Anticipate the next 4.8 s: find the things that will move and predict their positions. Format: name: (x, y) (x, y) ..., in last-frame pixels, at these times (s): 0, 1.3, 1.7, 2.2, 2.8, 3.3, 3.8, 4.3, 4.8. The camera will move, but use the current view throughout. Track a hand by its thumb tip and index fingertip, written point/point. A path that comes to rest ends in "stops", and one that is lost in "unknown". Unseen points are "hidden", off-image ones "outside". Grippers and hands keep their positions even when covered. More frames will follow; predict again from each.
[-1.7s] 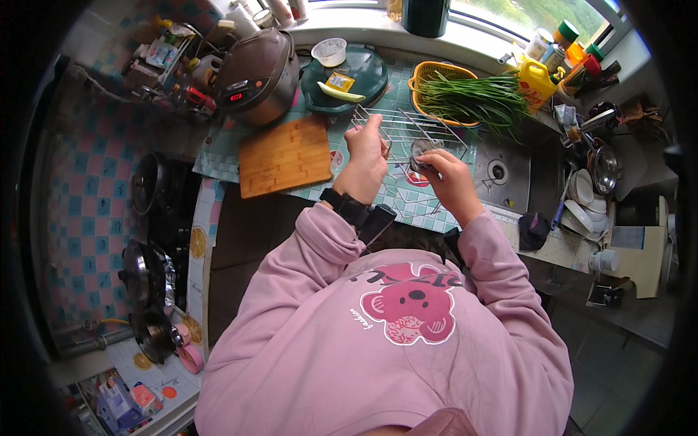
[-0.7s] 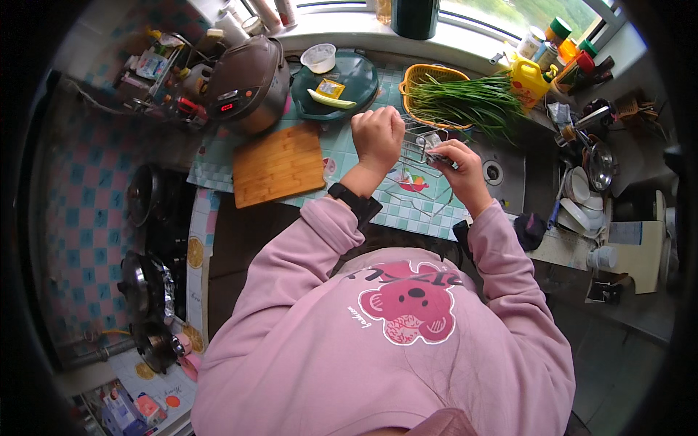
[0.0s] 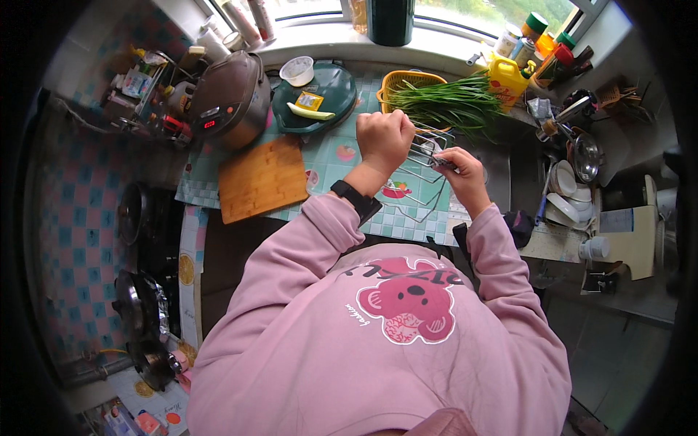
metal wire rack: (417, 163) (439, 167) (438, 172) (430, 171) (416, 175) (413, 169) stops
small gray cleaning cloth: (435, 155) (485, 158) (483, 166) (479, 184) (471, 190) (432, 169) (434, 176) (435, 176) (442, 179)
left hand: (406, 118)/(401, 126) (429, 130)/(430, 123) (439, 137)/(433, 130) (430, 143)/(433, 123) (420, 136)/(426, 111) (408, 223)/(402, 174) (416, 207)/(400, 174) (417, 204)/(402, 179) (418, 204)/(402, 180)
right hand: (437, 168)/(437, 158) (491, 158)/(488, 150) (478, 168)/(479, 164) (474, 186)/(475, 183) (465, 193)/(465, 188) (433, 180)/(432, 177) (435, 178)/(436, 177) (437, 179)/(438, 175) (445, 174)/(441, 172)

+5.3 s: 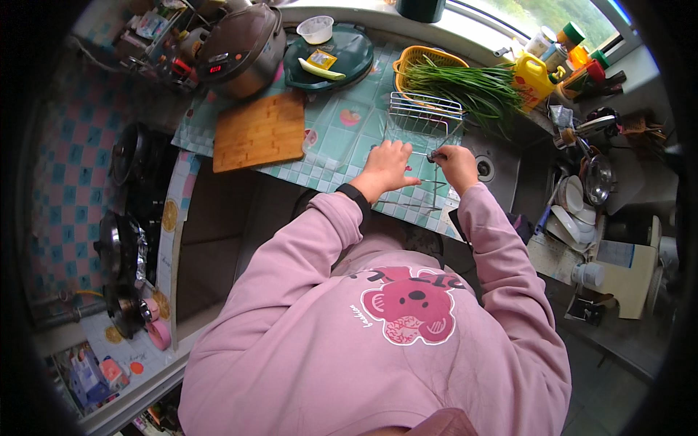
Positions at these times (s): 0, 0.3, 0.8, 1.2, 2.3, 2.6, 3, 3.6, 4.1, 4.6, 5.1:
metal wire rack: (420, 146) (419, 148) (417, 148) (417, 149) (419, 149) (417, 148) (418, 148) (417, 150) (416, 151) (417, 153) (411, 157)
small gray cleaning cloth: (435, 157) (430, 136) (420, 132) (421, 136) (421, 140) (421, 139) (424, 139) (417, 136) (396, 133) (391, 132) (389, 152)
left hand: (416, 183)/(404, 154) (417, 184)/(405, 155) (417, 183)/(407, 160) (418, 186)/(410, 160) (416, 186)/(409, 161) (414, 185)/(409, 160) (415, 181)/(410, 160) (413, 187)/(411, 161) (413, 186)/(412, 158) (413, 185)/(411, 159) (383, 190)/(389, 176)
right hand: (435, 157)/(436, 153) (430, 132)/(432, 133) (428, 120)/(426, 120) (428, 120)/(429, 123) (423, 127)/(423, 129) (428, 125)/(426, 127) (428, 127)/(427, 128) (416, 126)/(414, 131) (395, 127)/(395, 127) (392, 128)/(387, 127) (396, 154)/(390, 152)

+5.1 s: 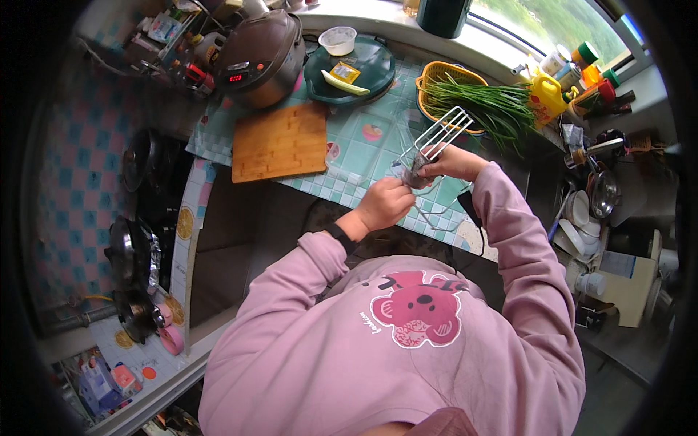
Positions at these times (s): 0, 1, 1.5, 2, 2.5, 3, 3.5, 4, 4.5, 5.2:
metal wire rack: (434, 177) (449, 165) (440, 169) (439, 169) (445, 166) (448, 164) (446, 165) (429, 164) (414, 162) (416, 161)
small gray cleaning cloth: (414, 172) (425, 196) (416, 197) (439, 214) (412, 203) (411, 206) (481, 197) (456, 201) (456, 197) (464, 182)
left hand: (407, 207)/(413, 194) (447, 164)/(435, 165) (437, 165)/(427, 165) (435, 165)/(427, 167) (440, 164)/(434, 166) (439, 165)/(435, 165) (440, 167)/(434, 168) (414, 163)/(418, 154) (445, 185)/(451, 161) (441, 184)/(447, 154)
right hand: (421, 174)/(415, 171) (427, 193)/(423, 189) (412, 200)/(412, 192) (438, 213)/(437, 208) (412, 202)/(408, 197) (411, 204)/(408, 200) (482, 198)/(479, 190) (454, 206)/(453, 202) (453, 201)/(454, 199) (466, 172)/(466, 174)

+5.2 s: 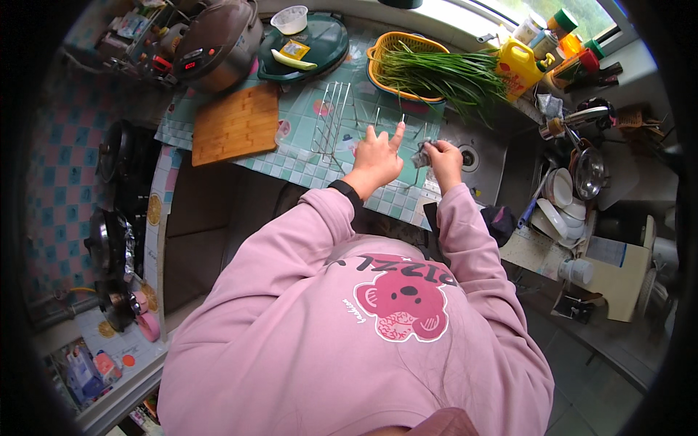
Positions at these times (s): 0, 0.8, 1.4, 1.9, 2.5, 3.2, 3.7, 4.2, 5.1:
small gray cleaning cloth: (423, 155) (422, 158) (416, 177) (415, 176) (414, 159) (416, 157) (416, 170) stops
right hand: (425, 144)/(426, 147) (418, 155)/(418, 152) (417, 180)/(416, 174) (415, 176)/(414, 170) (413, 151)/(413, 151) (413, 149)/(414, 149) (412, 166)/(412, 164) (417, 179)/(416, 175) (415, 172)/(412, 169)

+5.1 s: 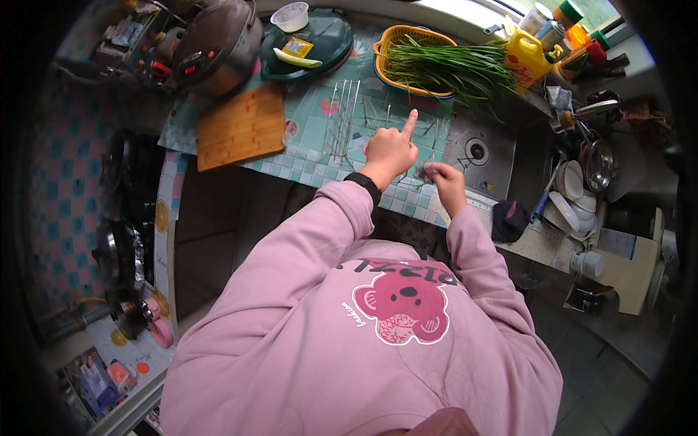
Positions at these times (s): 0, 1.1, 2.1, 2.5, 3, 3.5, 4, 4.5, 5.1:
small gray cleaning cloth: (429, 172) (423, 149) (429, 151) (429, 151) (464, 145) (432, 132) (429, 121) (435, 137) (436, 125)
right hand: (427, 168)/(425, 166) (425, 145)/(424, 142) (429, 146)/(438, 144) (434, 147)/(441, 147) (463, 143)/(469, 134) (434, 132)/(434, 128) (435, 117)/(434, 113) (435, 135)/(434, 131) (438, 121)/(441, 118)

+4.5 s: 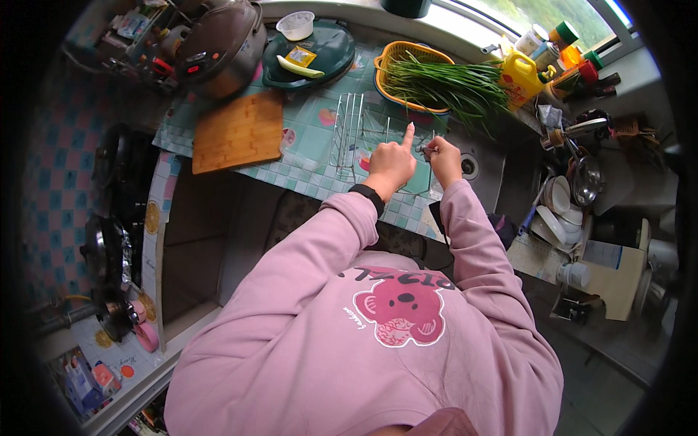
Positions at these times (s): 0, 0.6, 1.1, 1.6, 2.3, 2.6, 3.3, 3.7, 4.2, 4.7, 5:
small gray cleaning cloth: (429, 152) (430, 140) (428, 159) (425, 139) (423, 161) (423, 165) (426, 158) (427, 139) (424, 175) (426, 177) (432, 176)
left hand: (409, 158)/(410, 126) (407, 166)/(412, 135) (406, 164)/(412, 133) (407, 165)/(412, 134) (408, 165)/(413, 133) (408, 165)/(412, 133) (408, 165)/(412, 132) (408, 165)/(412, 133) (392, 175)/(417, 151) (385, 174)/(415, 156) (386, 174)/(414, 156)
right hand: (429, 149)/(428, 146) (433, 137)/(435, 133) (429, 157)/(430, 153) (428, 136)/(430, 136) (425, 160)/(425, 158) (426, 162)/(425, 158) (428, 156)/(431, 152) (428, 133)/(431, 133) (425, 166)/(429, 163) (425, 164)/(425, 166) (430, 167)/(436, 167)

